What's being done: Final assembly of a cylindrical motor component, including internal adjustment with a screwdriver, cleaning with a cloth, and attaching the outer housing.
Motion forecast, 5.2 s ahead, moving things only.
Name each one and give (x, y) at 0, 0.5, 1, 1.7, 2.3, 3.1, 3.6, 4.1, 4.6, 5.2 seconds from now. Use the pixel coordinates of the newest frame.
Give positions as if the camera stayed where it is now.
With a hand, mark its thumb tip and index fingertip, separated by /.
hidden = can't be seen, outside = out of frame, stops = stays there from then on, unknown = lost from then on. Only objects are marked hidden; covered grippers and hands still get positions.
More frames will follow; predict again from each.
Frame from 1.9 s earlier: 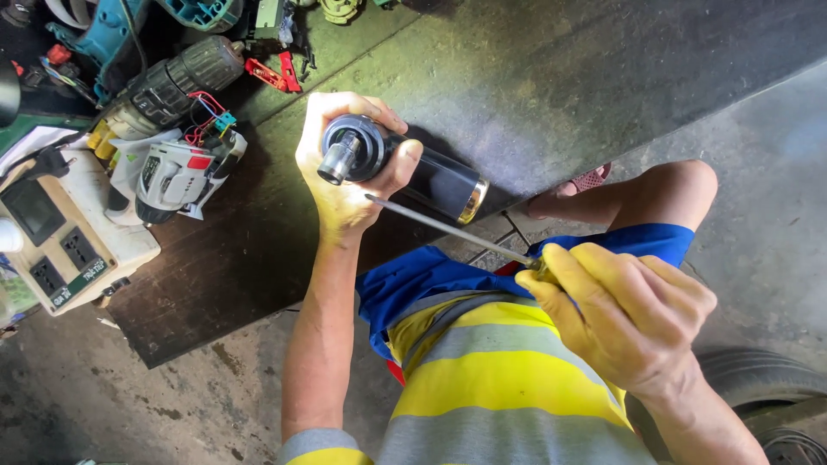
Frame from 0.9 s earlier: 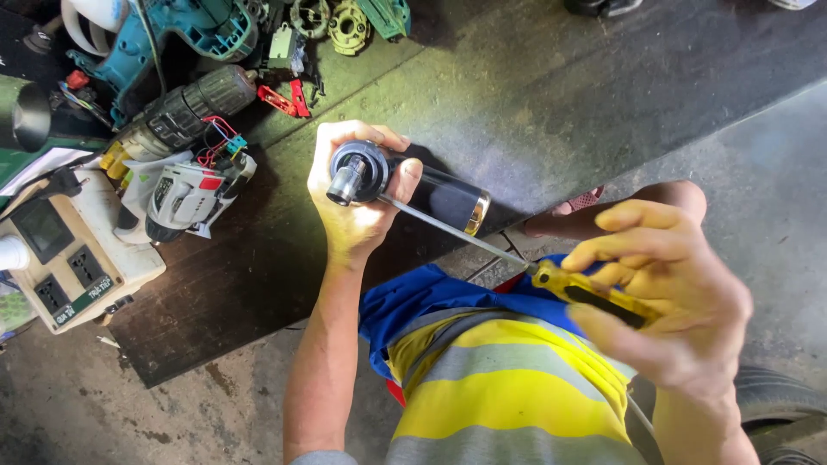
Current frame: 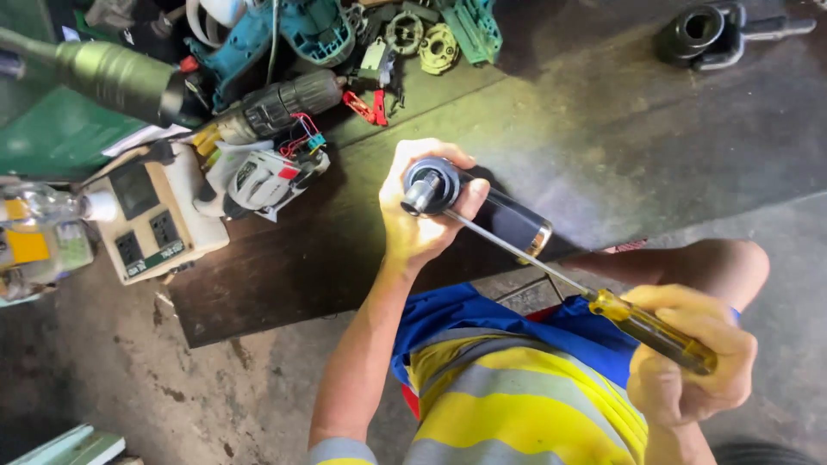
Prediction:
yellow-handled screwdriver: (597, 300) (587, 294) (582, 294) (584, 291) (578, 297) (575, 300) (573, 298) (573, 298) (568, 299) (564, 301)
left hand: (479, 176)/(461, 162) (429, 163)/(439, 161) (449, 171)/(441, 164) (466, 171)/(450, 155) (475, 177)/(446, 160) (443, 168)/(440, 163) (441, 167)/(439, 161) (447, 168)/(442, 161) (462, 175)/(441, 160) (467, 176)/(444, 158)
right hand: (663, 361)/(678, 320) (639, 345)/(691, 325) (639, 350)/(680, 342) (671, 364)/(691, 319) (632, 338)/(659, 315) (620, 346)/(671, 340) (617, 346)/(657, 327) (608, 346)/(644, 314) (614, 345)/(655, 322) (605, 338)/(616, 323)

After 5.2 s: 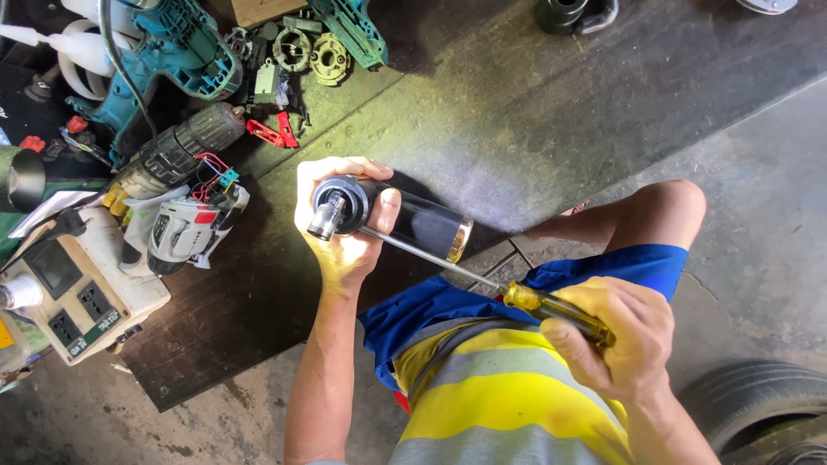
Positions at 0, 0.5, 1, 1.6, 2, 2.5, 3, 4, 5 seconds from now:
yellow-handled screwdriver: (509, 292) (514, 292) (513, 294) (509, 296) (508, 295) (508, 295) (506, 298) (523, 275) (509, 286)
left hand: (388, 188)/(358, 175) (391, 185)/(355, 177) (402, 194)/(356, 181) (390, 186)/(365, 178) (387, 182)/(363, 176) (393, 185)/(359, 174) (393, 188)/(357, 173) (398, 195)/(356, 171) (397, 211)/(359, 178)
right hand: (550, 323)/(563, 303) (537, 327)/(576, 304) (538, 331)/(569, 307) (532, 328)/(565, 313) (531, 328)/(563, 315) (516, 319)/(546, 294) (514, 319)/(545, 296) (534, 289)/(552, 272) (503, 299)/(523, 283)

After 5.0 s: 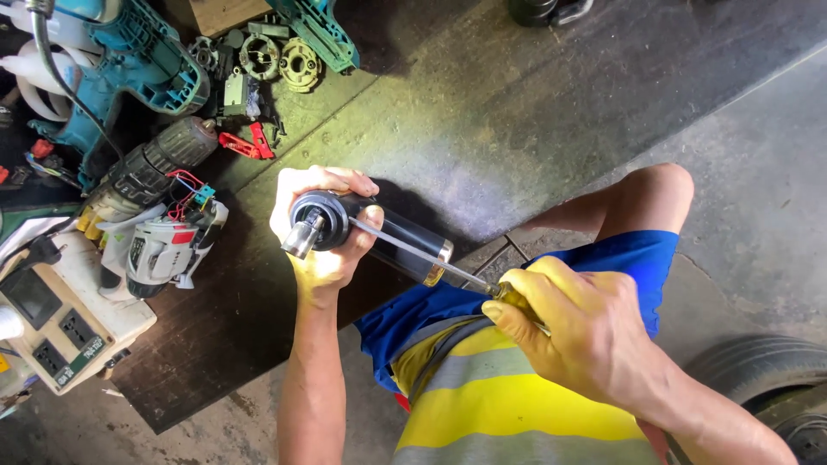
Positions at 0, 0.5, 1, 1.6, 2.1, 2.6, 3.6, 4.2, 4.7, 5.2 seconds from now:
right hand: (492, 304)/(512, 287) (492, 299)/(511, 283) (494, 292)/(531, 273) (493, 301)/(516, 286) (484, 307)/(514, 279) (491, 289)/(516, 286) (490, 294)/(515, 284) (497, 291)/(522, 281) (488, 293)/(515, 284) (487, 295)/(516, 291)

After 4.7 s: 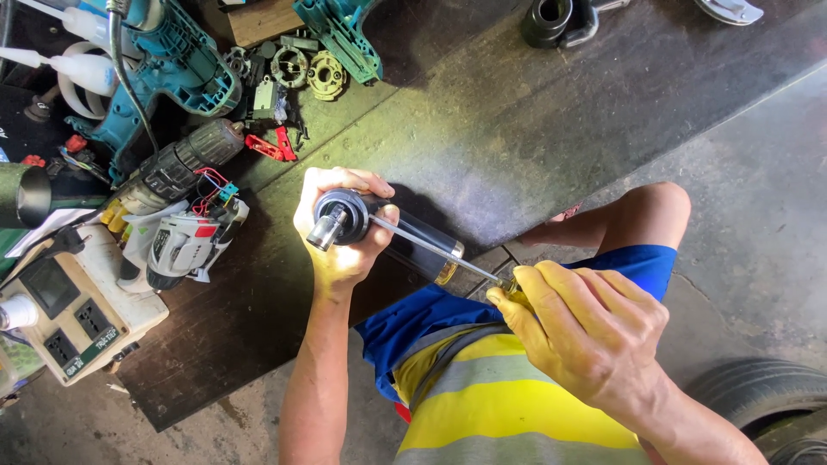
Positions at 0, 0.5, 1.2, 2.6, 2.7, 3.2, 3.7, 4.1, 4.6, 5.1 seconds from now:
right hand: (499, 288)/(523, 281) (498, 290)/(525, 287) (494, 293)/(527, 285) (494, 296)/(525, 286) (496, 295)/(520, 270) (519, 290)/(533, 288) (517, 287)/(532, 277) (514, 287)/(531, 277) (511, 289)/(531, 277) (511, 298)/(531, 280)

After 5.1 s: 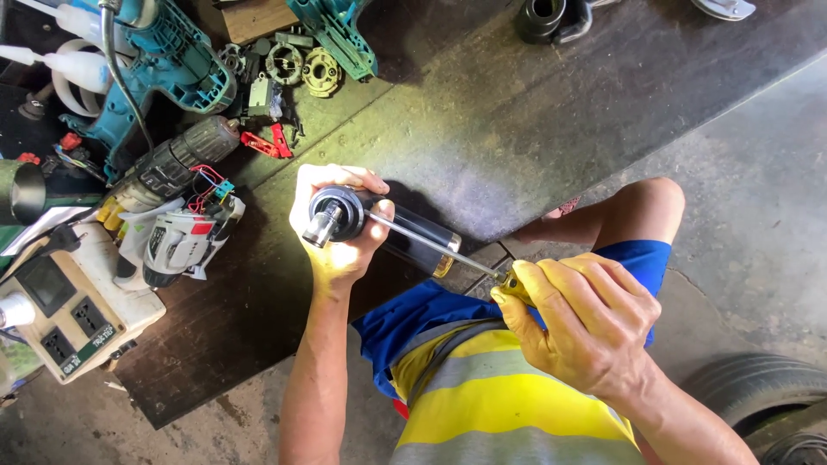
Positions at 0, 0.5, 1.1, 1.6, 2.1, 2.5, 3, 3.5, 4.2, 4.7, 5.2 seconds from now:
yellow-handled screwdriver: (505, 279) (503, 277) (532, 248) (562, 80) (577, 92) stops
left hand: (388, 214)/(352, 186) (385, 223)/(350, 186) (390, 197)/(354, 184) (396, 202)/(359, 190) (395, 200)/(361, 185) (391, 203)/(361, 187) (394, 202)/(363, 185) (398, 204)/(370, 186) (401, 206)/(365, 181) (391, 207)/(358, 195) (408, 200)/(364, 179)
right hand: (503, 292)/(523, 274) (502, 296)/(522, 276) (534, 269)/(549, 254) (534, 110)/(553, 91) (423, 74)/(430, 81) (440, 78)/(436, 81) (446, 97)/(433, 74) (508, 183)/(495, 179) (541, 228)/(548, 226) outside unknown

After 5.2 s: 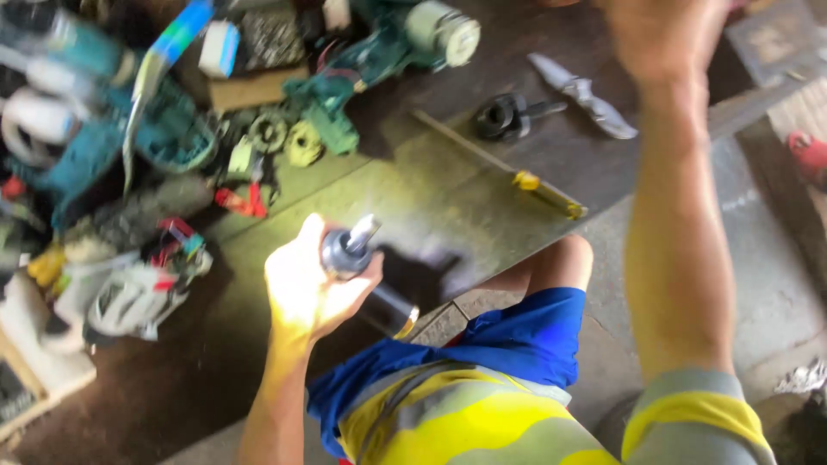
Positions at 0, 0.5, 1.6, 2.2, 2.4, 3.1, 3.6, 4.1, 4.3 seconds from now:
black cordless driver body with gold ring: (368, 278) (366, 284) (358, 286) (359, 282) (360, 281) (353, 312) (366, 320) (375, 317) (376, 319)
black cylindrical nose cap: (495, 118) (495, 118) (495, 118) (484, 127) (470, 130) (402, 246) (411, 267) (421, 267) (422, 271)
left hand: (379, 262)/(339, 242) (380, 270)/(340, 234) (371, 282)/(337, 248) (370, 279)/(337, 245) (369, 277)/(334, 247) (376, 322)/(353, 255) (385, 331)/(366, 263) (394, 333)/(374, 265) (396, 338)/(374, 269)

